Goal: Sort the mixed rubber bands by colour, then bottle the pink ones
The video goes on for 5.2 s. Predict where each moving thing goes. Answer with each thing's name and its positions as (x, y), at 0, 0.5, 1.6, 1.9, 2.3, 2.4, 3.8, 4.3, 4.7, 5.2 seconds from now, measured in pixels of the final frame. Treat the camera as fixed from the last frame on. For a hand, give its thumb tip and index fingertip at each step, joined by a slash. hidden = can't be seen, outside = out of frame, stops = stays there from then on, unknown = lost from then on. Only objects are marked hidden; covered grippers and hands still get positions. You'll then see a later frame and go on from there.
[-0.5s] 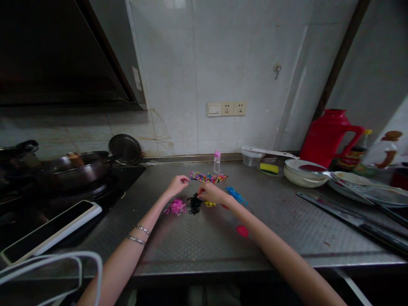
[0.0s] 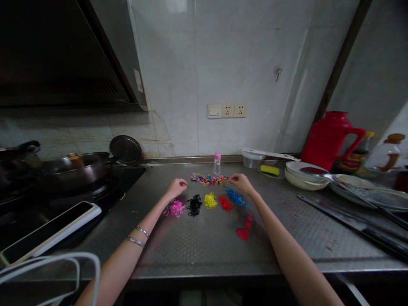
left hand: (186, 187)/(188, 186) (185, 183)/(187, 184) (194, 178)/(193, 179) (193, 177)/(192, 179) (191, 177)/(191, 177) (189, 176)/(189, 177) (178, 186)/(177, 189) (184, 181)/(184, 183) (184, 183)/(184, 184) (185, 185)/(185, 187)
right hand: (229, 180)/(229, 182) (233, 183)/(233, 184) (236, 184)/(236, 185) (236, 184)/(236, 185) (236, 184)/(236, 185) (235, 185)/(236, 186) (228, 181)/(225, 178) (221, 178)/(220, 178) (226, 177)/(224, 177) (223, 183)/(221, 184)

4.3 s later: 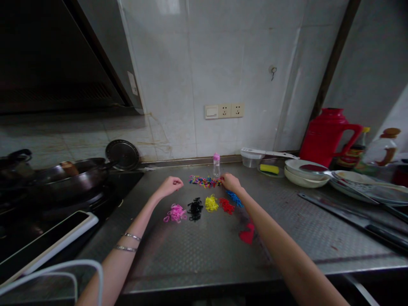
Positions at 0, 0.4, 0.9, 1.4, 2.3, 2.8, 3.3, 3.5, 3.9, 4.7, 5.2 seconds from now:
blue rubber band: (221, 179) (223, 178) (223, 182) (232, 183) hidden hidden hidden hidden hidden hidden hidden
pink rubber band: hidden hidden hidden hidden hidden hidden hidden (200, 185) (198, 183) (175, 197) (176, 196)
left hand: (183, 185)/(183, 187) (183, 186)/(183, 188) (184, 188)/(184, 190) (185, 190)/(185, 191) (186, 195)/(188, 196) (196, 188)/(197, 189) unknown
right hand: (221, 180)/(220, 180) (226, 179)/(223, 179) (223, 184)/(221, 186) (232, 183)/(230, 182) (239, 183)/(237, 185) (239, 183)/(237, 186) (239, 183)/(237, 185) (239, 183)/(238, 185) (240, 183)/(237, 185) (239, 185)/(237, 186) (235, 183)/(233, 181)

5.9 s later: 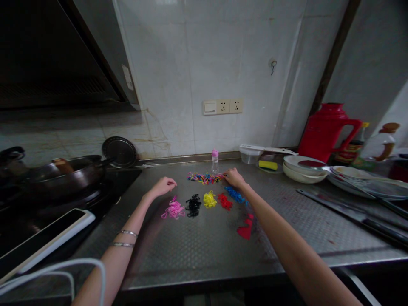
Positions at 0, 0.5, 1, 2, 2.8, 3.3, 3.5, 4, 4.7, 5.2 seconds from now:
yellow rubber band: hidden hidden hidden hidden hidden (202, 179) (199, 178) (199, 179) (205, 194) hidden
left hand: (175, 185)/(177, 187) (175, 184)/(177, 185) (175, 184)/(177, 185) (175, 183)/(178, 182) (205, 182)/(207, 178) (201, 180)/(202, 181) (198, 182)/(200, 182) (197, 181)/(199, 182) (204, 193)/(205, 192) (198, 185)/(200, 184)
right hand: (225, 177)/(223, 176) (225, 176)/(224, 176) (226, 172)/(224, 172) (227, 180)/(221, 179) (234, 182)/(230, 181) (235, 182)/(230, 182) (235, 182)/(230, 182) (235, 182)/(230, 182) (233, 182)/(229, 183) (225, 178)/(223, 177)

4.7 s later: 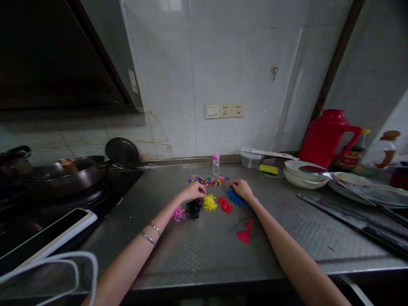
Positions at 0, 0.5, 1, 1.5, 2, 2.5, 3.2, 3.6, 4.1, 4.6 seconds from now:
red rubber band: hidden (223, 180) (221, 180) (221, 184) (222, 192) hidden hidden hidden hidden hidden
yellow rubber band: hidden hidden hidden hidden hidden hidden (202, 184) (200, 185) (207, 194) hidden
left hand: (204, 195)/(206, 195) (199, 187)/(201, 187) (198, 187)/(200, 187) (197, 187)/(199, 187) (197, 188)/(199, 188) (207, 187)/(205, 189) (205, 185)/(203, 188) (200, 185)/(202, 186) (206, 194)/(208, 195) (197, 186)/(198, 186)
right hand: (233, 185)/(230, 186) (226, 181)/(224, 180) (224, 181)/(223, 181) (224, 185)/(223, 187) (223, 191)/(221, 191) (228, 181)/(227, 183) (229, 183)/(228, 185) (229, 183)/(228, 185) (230, 184)/(229, 186) (228, 184)/(225, 183)

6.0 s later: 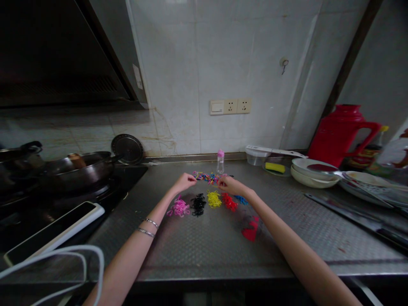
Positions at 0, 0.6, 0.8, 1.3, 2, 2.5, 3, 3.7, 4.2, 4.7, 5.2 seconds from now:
black rubber band: hidden hidden hidden (196, 177) (194, 179) (200, 189) hidden hidden hidden hidden hidden
black rubber band: hidden hidden hidden hidden hidden (232, 176) (232, 176) (231, 175) (232, 173) (198, 189) hidden
right hand: (220, 187)/(219, 189) (232, 179)/(231, 179) (234, 181)/(233, 180) (235, 182)/(232, 181) (236, 182)/(233, 182) (236, 182)/(233, 182) (237, 179)/(234, 179) (235, 176)/(231, 174) (235, 175)/(231, 171) (204, 188)/(199, 188) (212, 184)/(206, 184)

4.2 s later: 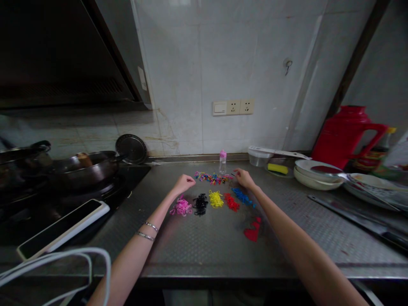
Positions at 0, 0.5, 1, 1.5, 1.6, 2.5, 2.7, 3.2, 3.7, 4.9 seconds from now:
black rubber band: (234, 173) (201, 189) hidden hidden hidden hidden hidden hidden hidden hidden
small tangle of rubber bands: hidden hidden hidden hidden hidden (197, 174) (197, 174) (203, 174) (211, 178) (208, 177)
left hand: (195, 183)/(196, 185) (192, 183)/(193, 184) (193, 184)/(194, 186) (191, 183)/(192, 183) (193, 182)/(193, 181) (196, 176)/(196, 176) (196, 175)/(197, 175) (203, 176)/(204, 176) (211, 180)/(211, 180) (206, 178)/(206, 178)
right hand: (237, 175)/(234, 172) (207, 188)/(202, 188) (214, 184)/(209, 184) (242, 175)/(237, 174) (244, 175)/(240, 174) (243, 176)/(238, 175) (240, 175)/(236, 174) (221, 178)/(219, 171) (212, 182)/(209, 179) (212, 180)/(212, 173)

